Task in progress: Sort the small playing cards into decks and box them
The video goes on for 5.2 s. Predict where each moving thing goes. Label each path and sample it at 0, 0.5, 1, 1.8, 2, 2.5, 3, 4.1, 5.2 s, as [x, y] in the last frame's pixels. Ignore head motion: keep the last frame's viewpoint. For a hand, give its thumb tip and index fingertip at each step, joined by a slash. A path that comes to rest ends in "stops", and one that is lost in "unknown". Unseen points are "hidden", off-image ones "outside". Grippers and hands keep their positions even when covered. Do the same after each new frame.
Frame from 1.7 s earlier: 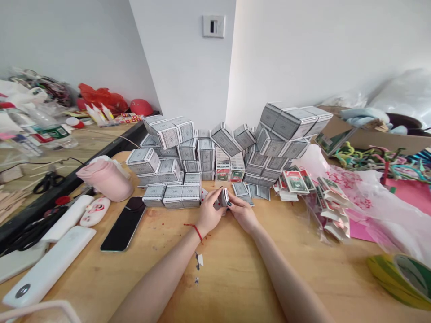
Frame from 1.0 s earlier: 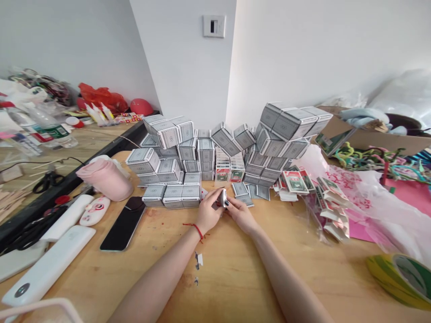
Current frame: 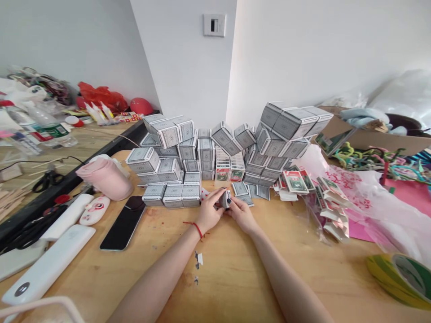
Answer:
left hand: [221, 208]/[227, 190] [223, 206]/[225, 189] [222, 208]/[225, 191] [223, 208]/[226, 191] [222, 209]/[227, 191] [223, 210]/[227, 192] [224, 211]/[228, 194] [234, 216]/[232, 198] [235, 217]/[232, 198]
right hand: [229, 200]/[221, 195] [231, 201]/[229, 188] [230, 203]/[230, 190] [230, 202]/[229, 188] [230, 201]/[228, 189] [230, 201]/[224, 203] [231, 202]/[228, 208] [233, 202]/[233, 211] [237, 202]/[236, 209]

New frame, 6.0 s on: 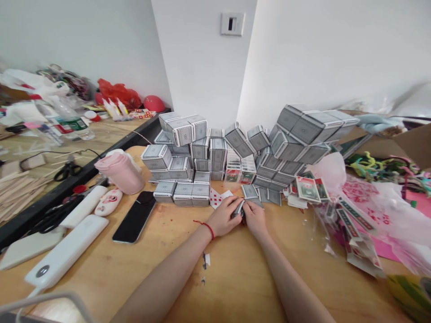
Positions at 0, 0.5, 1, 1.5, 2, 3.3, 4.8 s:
folded grey-backed playing cards: [238, 209] [240, 209] [236, 210] [235, 211] [234, 209] [236, 205] [235, 201]
left hand: [241, 217]/[245, 201] [235, 207]/[242, 203] [233, 204]/[234, 207] [233, 204]/[233, 207] [231, 203]/[230, 210] [231, 202]/[232, 202] [234, 201]/[229, 212]
right hand: [244, 203]/[243, 213] [243, 204]/[242, 213] [237, 204]/[236, 205] [237, 206]/[238, 209] [233, 209]/[235, 217] [236, 205]/[238, 209] [239, 203]/[238, 207]

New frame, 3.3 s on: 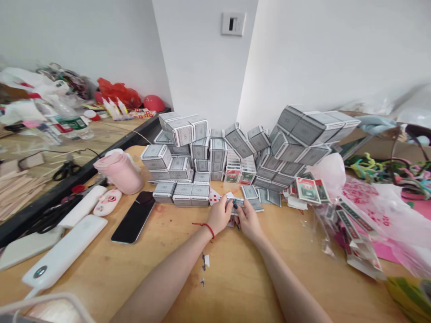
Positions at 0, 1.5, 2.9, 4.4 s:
folded grey-backed playing cards: [236, 205] [235, 201] [254, 192] [247, 192]
bunch of red-suit playing cards: [215, 196] [215, 196] [227, 202] [228, 208]
left hand: [231, 202]/[232, 203] [234, 202]/[229, 213] [226, 223]/[228, 226] [228, 223]/[231, 215]
right hand: [236, 206]/[238, 210] [239, 204]/[238, 208] [254, 202]/[248, 207] [240, 208]/[238, 204]

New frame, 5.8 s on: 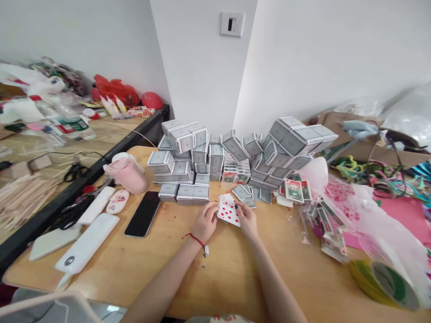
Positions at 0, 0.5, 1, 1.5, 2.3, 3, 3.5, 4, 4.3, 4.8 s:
left hand: [214, 215]/[220, 211] [223, 222]/[227, 223] [226, 224]/[233, 220] [231, 230]/[230, 206] [227, 224]/[222, 198] [228, 235]/[229, 206] [226, 227]/[226, 202] [224, 210]/[223, 209] [223, 208]/[218, 215] [220, 206]/[220, 209]
right hand: [236, 208]/[234, 203] [238, 207]/[237, 206] [234, 211]/[237, 207] [235, 211]/[237, 208] [234, 211]/[234, 206] [227, 223]/[228, 211] [229, 218]/[231, 213] [231, 212]/[233, 210] [230, 211]/[231, 211] [230, 212]/[229, 214]

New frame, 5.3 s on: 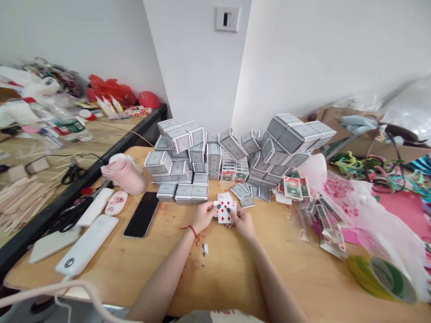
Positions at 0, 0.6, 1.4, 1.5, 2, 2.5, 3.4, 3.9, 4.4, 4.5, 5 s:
left hand: [219, 208]/[221, 209] [221, 209]/[219, 213] [220, 211]/[222, 212] [220, 211]/[223, 212] [226, 213]/[224, 214] [226, 208]/[223, 213] [218, 206]/[218, 215] [220, 206]/[219, 217] [220, 205]/[219, 215] stops

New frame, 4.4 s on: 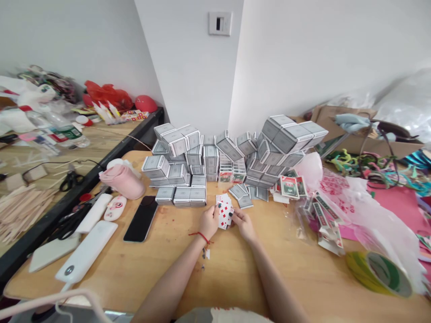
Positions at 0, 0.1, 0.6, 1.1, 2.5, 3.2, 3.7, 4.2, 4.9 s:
bunch of red-suit playing cards: [224, 214] [224, 215] [224, 215] [225, 214] [225, 205] stops

